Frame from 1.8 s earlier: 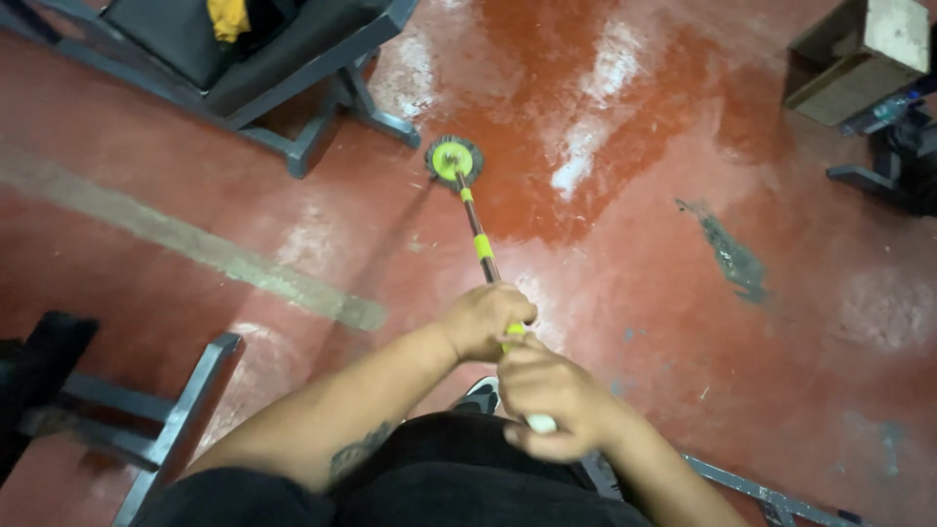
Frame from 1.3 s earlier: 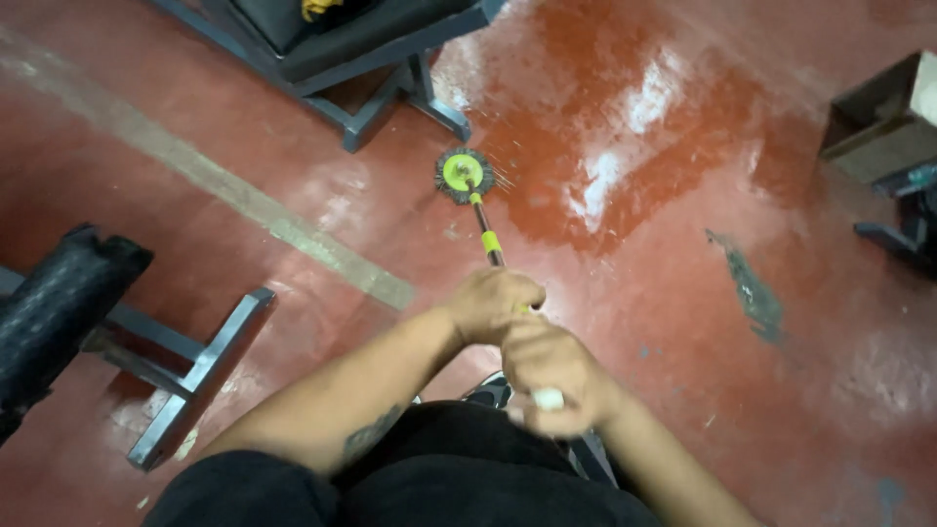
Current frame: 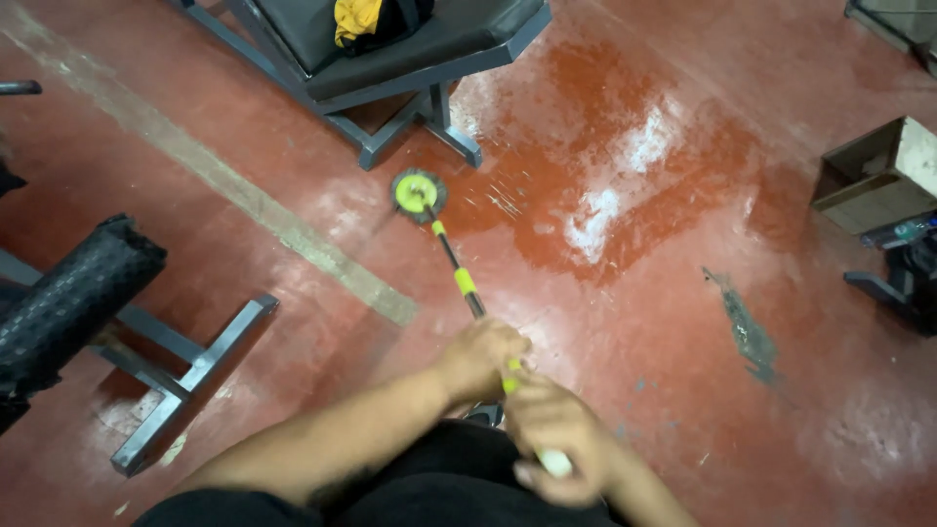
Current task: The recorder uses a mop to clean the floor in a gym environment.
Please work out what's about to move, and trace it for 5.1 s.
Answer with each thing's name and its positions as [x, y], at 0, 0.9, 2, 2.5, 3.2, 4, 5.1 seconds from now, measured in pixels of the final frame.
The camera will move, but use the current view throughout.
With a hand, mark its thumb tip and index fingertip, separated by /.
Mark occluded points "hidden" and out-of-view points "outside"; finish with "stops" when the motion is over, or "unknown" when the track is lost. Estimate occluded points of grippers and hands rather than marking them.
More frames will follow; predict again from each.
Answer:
lime green spin mop: [464, 281] [515, 179] [507, 208] [462, 202] [434, 126] [345, 27] outside
left hand: [525, 370]/[519, 360] [552, 252]/[544, 246] [564, 266]/[559, 262] [519, 251]/[512, 244] [549, 214]/[539, 201] [467, 108]/[461, 93] [390, 3]/outside
right hand: [523, 472]/[537, 458] [588, 308]/[597, 288] [668, 332]/[673, 312] [588, 306]/[588, 289] [557, 219]/[503, 169] [444, 90]/[398, 57] outside

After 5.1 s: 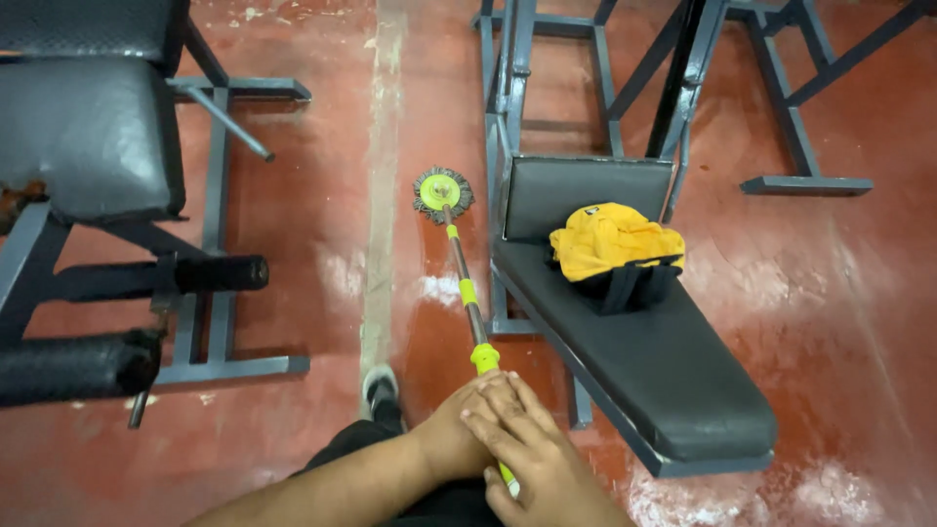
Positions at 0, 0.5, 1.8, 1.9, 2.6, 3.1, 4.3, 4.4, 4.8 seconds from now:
lime green spin mop: [468, 291] [476, 179] [485, 11] [485, 1] outside outside [462, 94] [457, 94] [434, 65]
left hand: [519, 447]/[529, 414] [530, 307]/[540, 284] [520, 111]/[529, 90] [524, 101]/[535, 75] [483, 52]/[485, 36] [487, 79]/[488, 66] [526, 193]/[543, 163] [530, 185]/[544, 161] [492, 120]/[497, 101]
right hand: [492, 477]/[466, 417] [508, 310]/[492, 254] [509, 103]/[491, 61] [510, 90]/[492, 49] [475, 23]/outside [483, 42]/[472, 4] [501, 195]/[481, 158] [499, 192]/[475, 155] [492, 170]/[462, 151]

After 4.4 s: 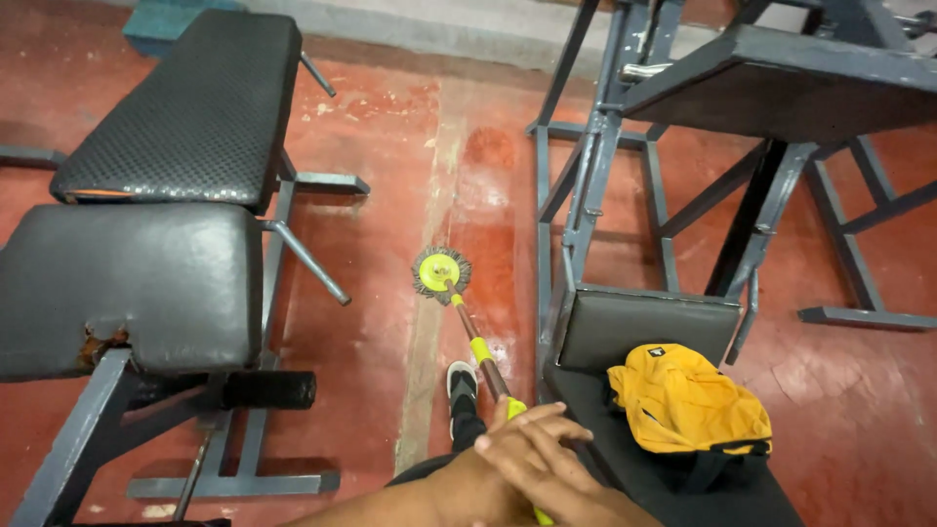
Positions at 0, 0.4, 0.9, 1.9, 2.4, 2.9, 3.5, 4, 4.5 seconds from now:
lime green spin mop: [480, 350] [455, 334] [443, 312] [424, 264] [428, 195] [418, 175] [406, 289] [394, 300] [376, 207]
left hand: [559, 497]/[581, 461] [519, 451]/[529, 421] [503, 376]/[472, 381] [471, 380]/[471, 354] [456, 283]/[452, 278] [446, 254]/[440, 248] [452, 390]/[442, 376] [446, 429]/[439, 411] [412, 302]/[418, 283]
right hand: outside/[491, 458] [511, 501]/[474, 459] [477, 518]/[488, 492] [439, 449]/[457, 424] [429, 322]/[440, 311] [428, 292]/[421, 279] [431, 435]/[431, 422] [408, 474]/[416, 457] [390, 322]/[388, 292]

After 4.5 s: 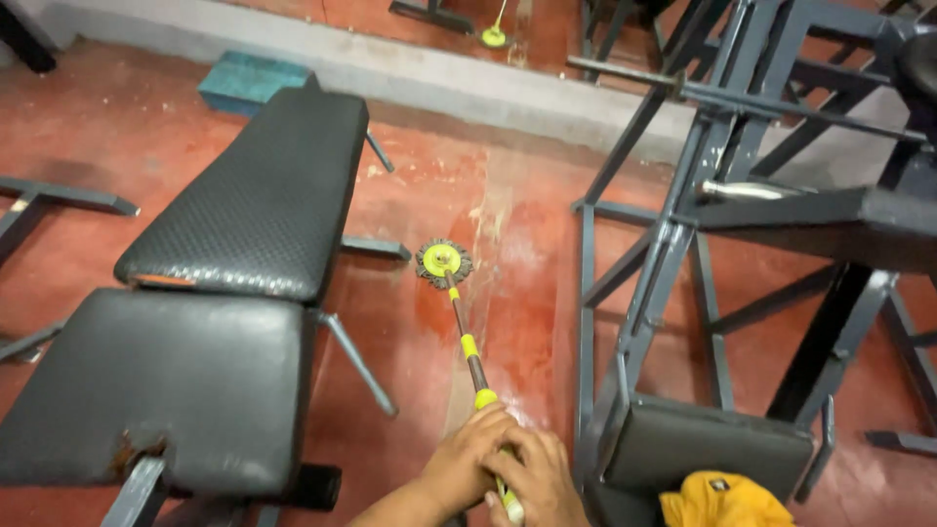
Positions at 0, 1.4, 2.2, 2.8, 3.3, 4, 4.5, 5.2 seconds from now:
lime green spin mop: [468, 346] outside outside outside outside outside outside [362, 437]
left hand: [512, 466]/[518, 442] outside outside outside outside outside outside [387, 509]/[394, 482]
right hand: [488, 493]/[488, 457] outside outside outside outside outside outside outside

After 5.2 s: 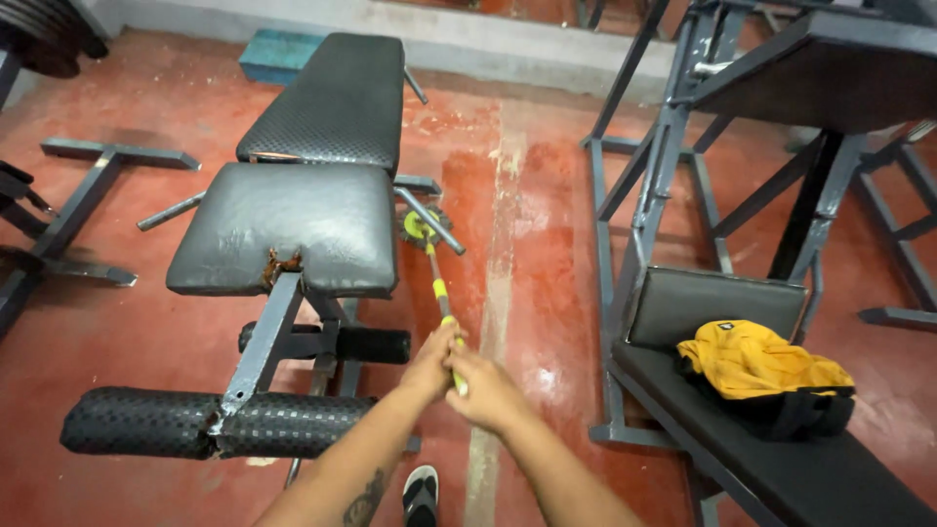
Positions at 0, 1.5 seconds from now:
lime green spin mop: [439, 288] [510, 512]
left hand: [459, 356]/[462, 337] outside
right hand: [451, 392]/[447, 363] outside

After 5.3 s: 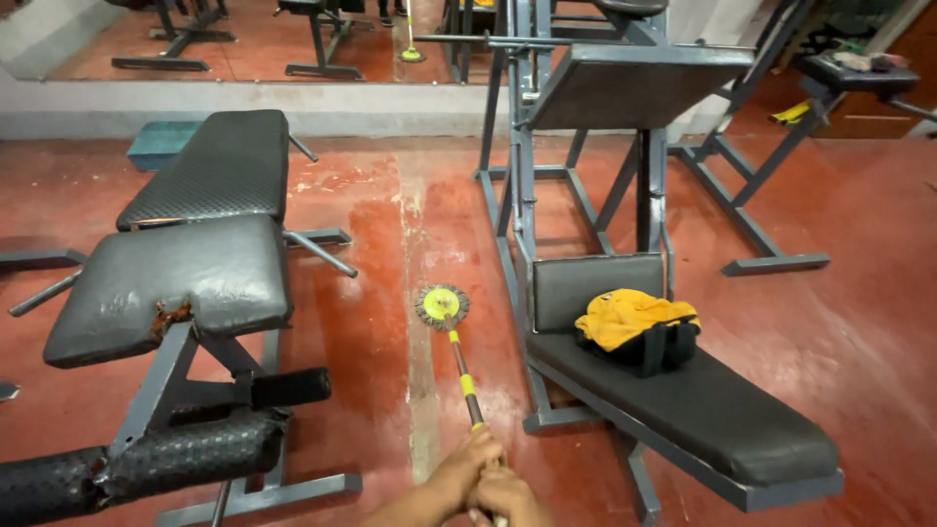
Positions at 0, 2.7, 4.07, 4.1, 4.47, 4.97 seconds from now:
lime green spin mop: [467, 385] [533, 480] outside outside outside outside
left hand: [496, 473]/[495, 466] outside outside outside outside outside
right hand: [476, 517]/[482, 507] outside outside outside outside unknown

